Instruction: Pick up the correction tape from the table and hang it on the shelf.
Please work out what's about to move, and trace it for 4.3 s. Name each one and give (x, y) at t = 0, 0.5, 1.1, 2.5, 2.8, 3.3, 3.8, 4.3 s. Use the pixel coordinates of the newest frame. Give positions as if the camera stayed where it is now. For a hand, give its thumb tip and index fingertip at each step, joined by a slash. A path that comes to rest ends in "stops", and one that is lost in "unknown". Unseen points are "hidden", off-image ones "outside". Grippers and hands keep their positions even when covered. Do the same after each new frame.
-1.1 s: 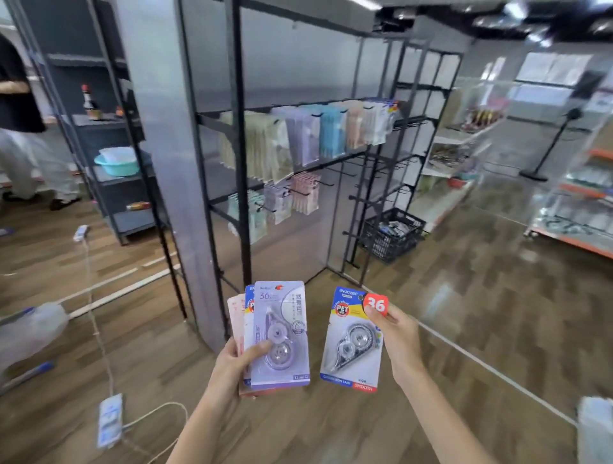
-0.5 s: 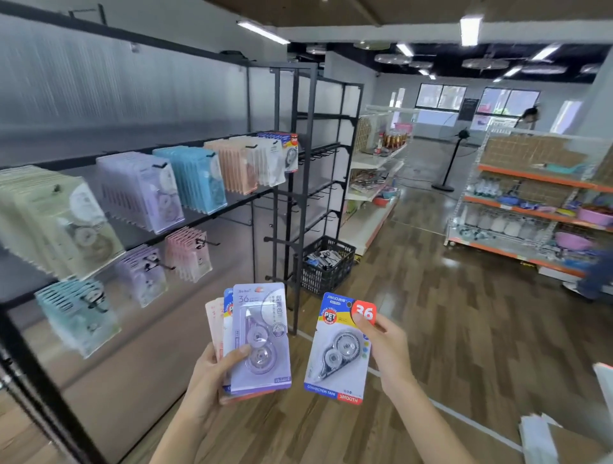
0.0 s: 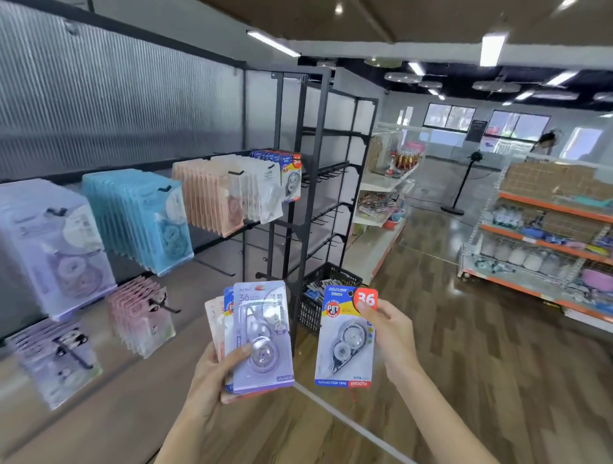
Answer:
blue-carded gray correction tape pack: (346, 337) (329, 232) (313, 179) (300, 184) stops
purple correction tape pack: (262, 337) (277, 267) (291, 236) (223, 281) (143, 271) (83, 271) (77, 259) (78, 255)
blue-carded blue correction tape pack: (230, 339) (253, 267) (279, 236) (220, 309) (147, 366) (74, 425) (76, 415) (172, 334)
pink correction tape pack: (216, 323) (246, 255) (280, 226) (211, 303) (109, 375) outside outside (128, 330)
left hand: (256, 356)/(247, 340) (277, 275)/(264, 270) (304, 238)/(281, 240) (224, 294)/(204, 306) (139, 370)/(130, 367) (44, 438)/(49, 431) (43, 432)/(47, 424) (133, 343)/(152, 331)
right hand: (357, 303)/(358, 306) (337, 213)/(334, 212) (311, 162)/(312, 163) (235, 259)/(236, 255) (164, 244)/(164, 238) (102, 241)/(107, 236) (100, 252)/(141, 275) (173, 288)/(169, 299)

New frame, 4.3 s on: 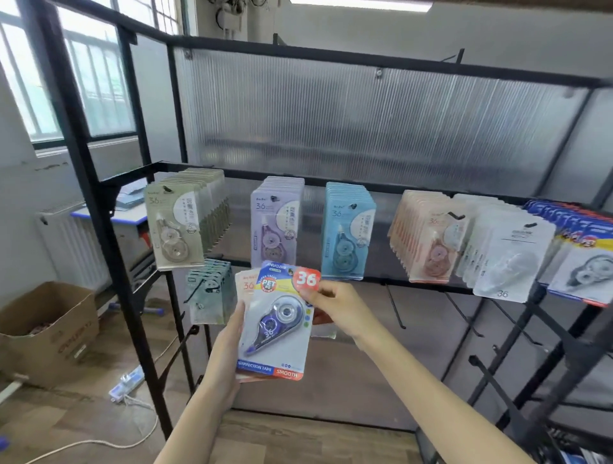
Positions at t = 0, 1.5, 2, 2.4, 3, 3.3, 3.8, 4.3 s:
blue-carded blue correction tape pack: (278, 321) (596, 267) outside stops
pink correction tape pack: (246, 293) (475, 340) (449, 337) (470, 259) (455, 249) (468, 235) hidden hidden
pink correction tape pack: hidden (436, 318) (409, 308) (395, 309) (404, 294) (428, 277) (452, 261) (442, 253)
left hand: (249, 305)/(272, 309) (451, 316)/(447, 322) (424, 314)/(428, 310) (391, 297)/(390, 295) (400, 283)/(400, 278) (431, 266)/(427, 265) (389, 245)/(387, 242) (359, 229)/(352, 203)
right hand: (300, 288)/(298, 296) outside (458, 305)/(449, 307) (483, 226)/(478, 238) (459, 245)/(470, 262) (447, 249)/(440, 258) (470, 234)/(469, 245) (463, 248)/(467, 270)

